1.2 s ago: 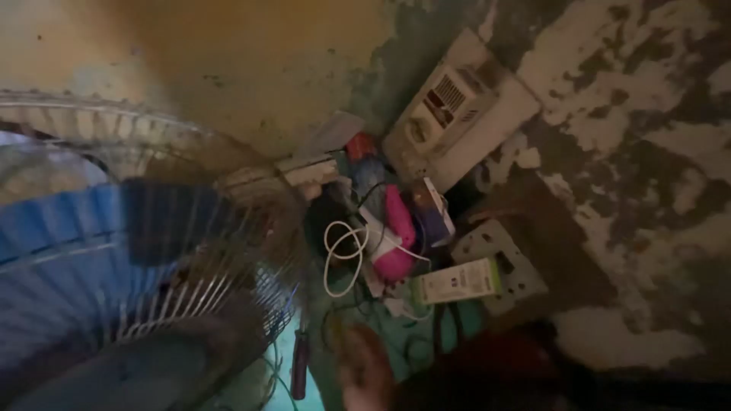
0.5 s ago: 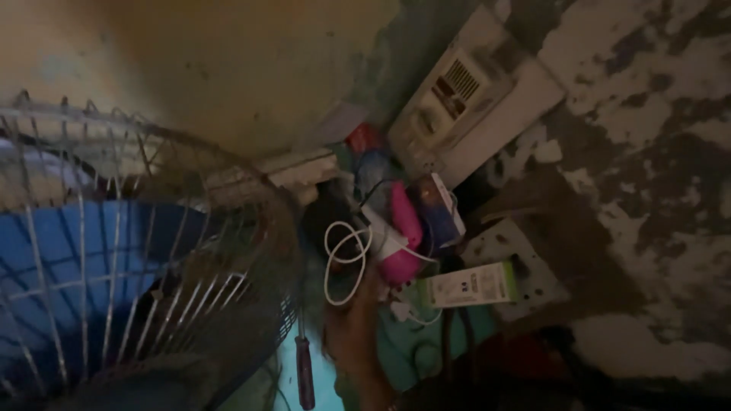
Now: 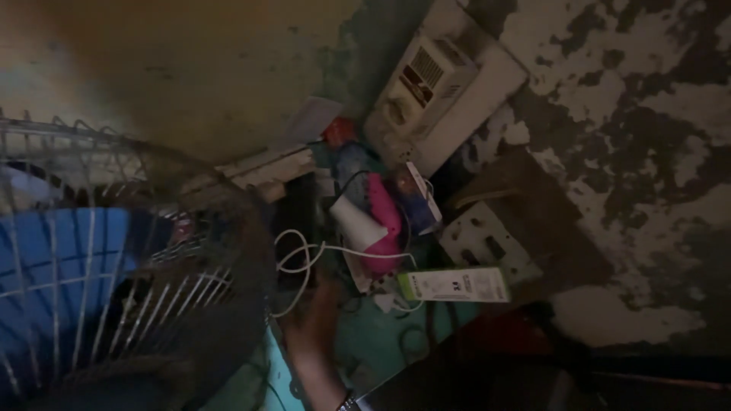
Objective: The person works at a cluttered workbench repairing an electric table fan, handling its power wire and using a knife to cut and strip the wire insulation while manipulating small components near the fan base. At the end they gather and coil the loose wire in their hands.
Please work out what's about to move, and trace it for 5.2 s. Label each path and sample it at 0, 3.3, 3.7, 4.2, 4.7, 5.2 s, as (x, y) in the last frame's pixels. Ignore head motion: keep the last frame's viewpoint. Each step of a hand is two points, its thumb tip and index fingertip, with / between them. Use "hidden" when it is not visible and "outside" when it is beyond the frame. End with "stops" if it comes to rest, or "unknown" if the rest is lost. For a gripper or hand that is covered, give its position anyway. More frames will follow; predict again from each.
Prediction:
small knife with pale handle: hidden hidden (367, 343) (452, 322) outside outside
thin blue wire: hidden hidden (221, 402) outside outside (198, 404)
white charging cable: (348, 251) (363, 254) stops
right hand: (286, 300)/(315, 266) (360, 320)/(361, 311) (371, 354)/(379, 340) (512, 327)/(520, 317) (361, 397)/(372, 392) outside

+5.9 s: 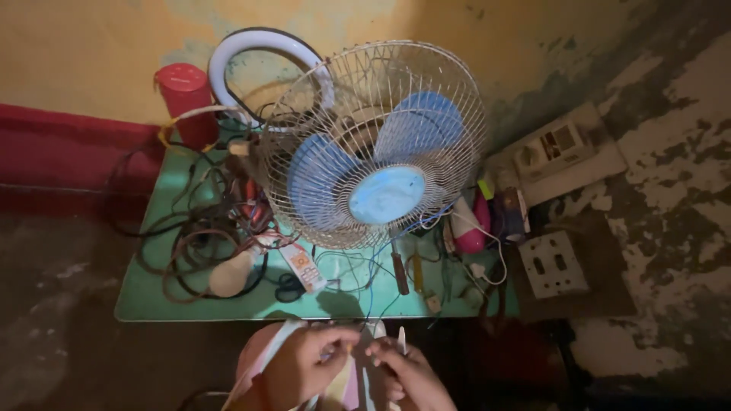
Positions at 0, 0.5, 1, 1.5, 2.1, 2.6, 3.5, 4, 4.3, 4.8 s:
small knife with pale handle: (401, 346) (492, 363) hidden hidden hidden hidden hidden hidden hidden (451, 374)
thin green wire: (365, 308) (441, 360) (460, 363) (472, 348) (472, 353) (464, 360) (469, 364) (467, 350) (472, 349) (476, 346)
left hand: (347, 352)/(358, 333) (424, 350)/(449, 336) (459, 361)/(464, 344) (448, 355)/(459, 341) (452, 362)/(459, 348) (446, 368)/(454, 351) (459, 371)/(460, 360) (447, 364)/(457, 348) (455, 358)/(460, 349) (466, 353)/(469, 342)
right hand: (377, 350)/(376, 356) (471, 349)/(448, 361) (467, 371)/(464, 366) (490, 368)/(494, 365) (483, 373)/(487, 361) (477, 364)/(479, 360) (485, 367)/(491, 362) unknown

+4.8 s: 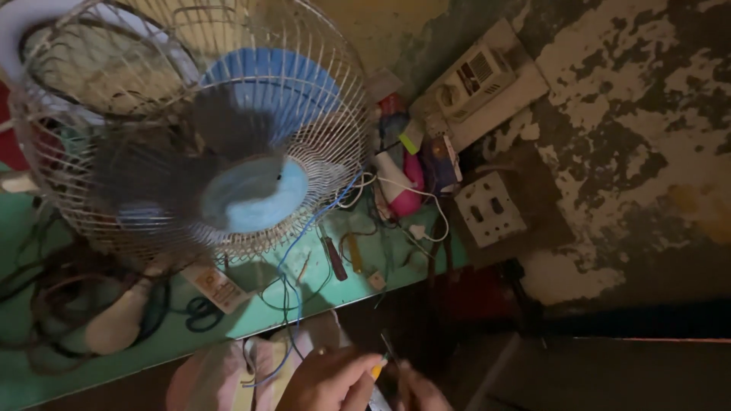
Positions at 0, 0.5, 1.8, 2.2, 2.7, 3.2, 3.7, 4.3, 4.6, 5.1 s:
small knife with pale handle: (394, 357) (445, 354) (389, 305) (410, 273) (402, 327) (398, 338) (412, 311) (355, 307) (349, 306) (344, 305)
thin green wire: (383, 360) (387, 353) (291, 303) (285, 305) (346, 355) (349, 366) (350, 335) (334, 289) stops
left hand: (371, 372)/(373, 358) (369, 365)/(374, 352) (291, 384)/(301, 363) (299, 387)/(309, 366) (327, 383)/(339, 350) (339, 390)/(340, 370) (326, 360)/(332, 337) (315, 300)/(319, 299) stops
right hand: (412, 383)/(401, 374) (403, 362)/(407, 328) (370, 279)/(375, 273) (401, 247)/(400, 241) (374, 352)/(376, 325) (361, 364)/(359, 357) (399, 339)/(395, 319) (355, 324)/(358, 325) (346, 319)/(349, 328) (339, 319)/(344, 325)

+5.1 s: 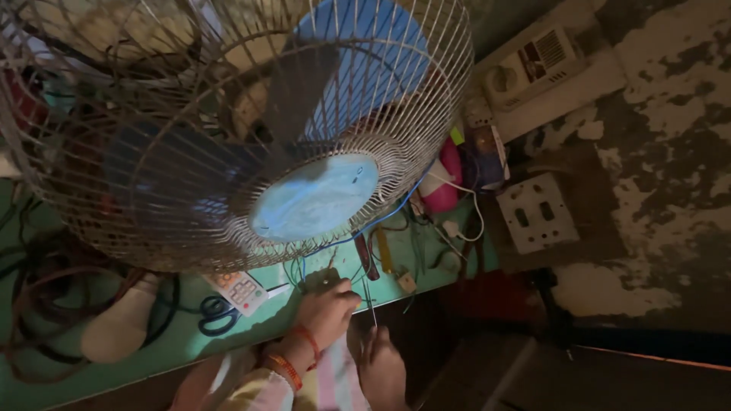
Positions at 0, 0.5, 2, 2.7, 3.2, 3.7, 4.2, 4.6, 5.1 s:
small knife with pale handle: (373, 316) (367, 314) (367, 314) (363, 311) (358, 310) (356, 300) (354, 292) (355, 292) (358, 287)
thin green wire: (365, 299) (364, 300) (352, 282) stops
left hand: (350, 309)/(356, 307) (343, 310)/(348, 294) (331, 298)/(341, 280) (345, 291)/(347, 289) (347, 297)/(348, 298) (344, 291)/(346, 290) (345, 295)/(344, 298) (339, 299)/(341, 299) (338, 299)/(343, 292)
right hand: (369, 332)/(372, 338) (357, 337)/(373, 340) (371, 336)/(370, 321) (346, 328)/(362, 334) (345, 337)/(369, 330) (349, 331)/(359, 320) (350, 323)/(362, 321) (353, 327)/(363, 325) (358, 321)/(369, 317)

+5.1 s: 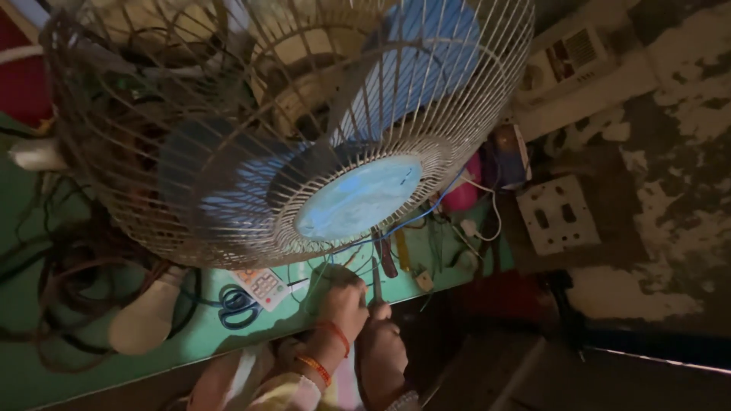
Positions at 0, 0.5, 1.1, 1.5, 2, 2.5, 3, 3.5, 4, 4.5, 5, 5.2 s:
small knife with pale handle: (377, 288) (379, 283) (374, 295) (372, 295) (371, 294) (372, 289) (371, 288) (369, 292) (370, 300) (452, 303) (448, 288) (407, 307)
thin green wire: (370, 285) (370, 282) (370, 285) (371, 298) (365, 298) (368, 289) (371, 295) (373, 304) (362, 318) (384, 304) (396, 291) (372, 291)
left hand: (359, 299)/(363, 293) (357, 293)/(362, 289) (371, 291)/(357, 302) (358, 307)/(355, 306) (349, 304)/(344, 304) (361, 299)/(357, 292) (371, 287)/(363, 296) (371, 295)/(364, 305) (356, 297)/(340, 314) (370, 289)/(352, 303) (380, 302)/(384, 291) (368, 293)/(370, 297)
right hand: (377, 322)/(387, 318) (380, 317)/(391, 318) (365, 328)/(379, 326) (374, 326)/(379, 329) (372, 330)/(380, 330) (362, 324)/(375, 319) (375, 324)/(381, 321) (367, 325)/(378, 324) (359, 336)/(378, 326) (414, 319)/(418, 308) (442, 311)/(428, 300) (411, 328)/(401, 324)

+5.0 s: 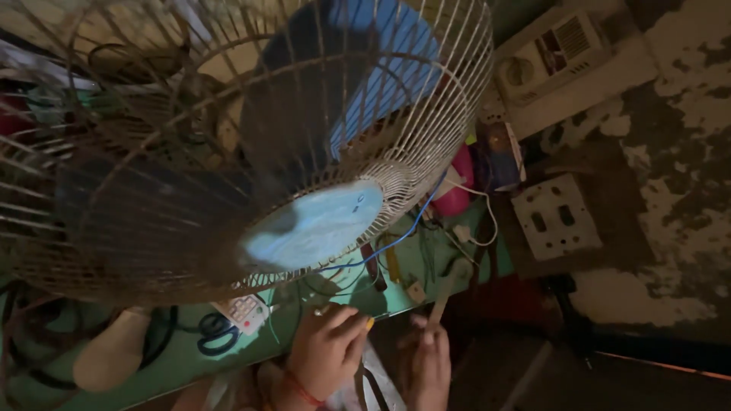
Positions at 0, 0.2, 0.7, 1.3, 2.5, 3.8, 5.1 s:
small knife with pale handle: (439, 308) (398, 327) (373, 332) (377, 337) (383, 333) (369, 340) (399, 335)
thin green wire: (380, 319) (359, 313) (357, 309) (361, 316) (363, 311) (362, 313) (380, 319)
left hand: (364, 331)/(367, 319) (354, 316)/(358, 319) (348, 313)/(350, 328) (354, 320)/(348, 330) (345, 326)/(351, 319) (349, 336)/(357, 316) (362, 346)/(376, 320)
right hand: (433, 334)/(418, 323) (402, 351)/(392, 345) (375, 353)/(378, 352) (380, 359)/(382, 358) (383, 363)/(383, 357) (358, 366)/(371, 363) (381, 327)/(388, 324)

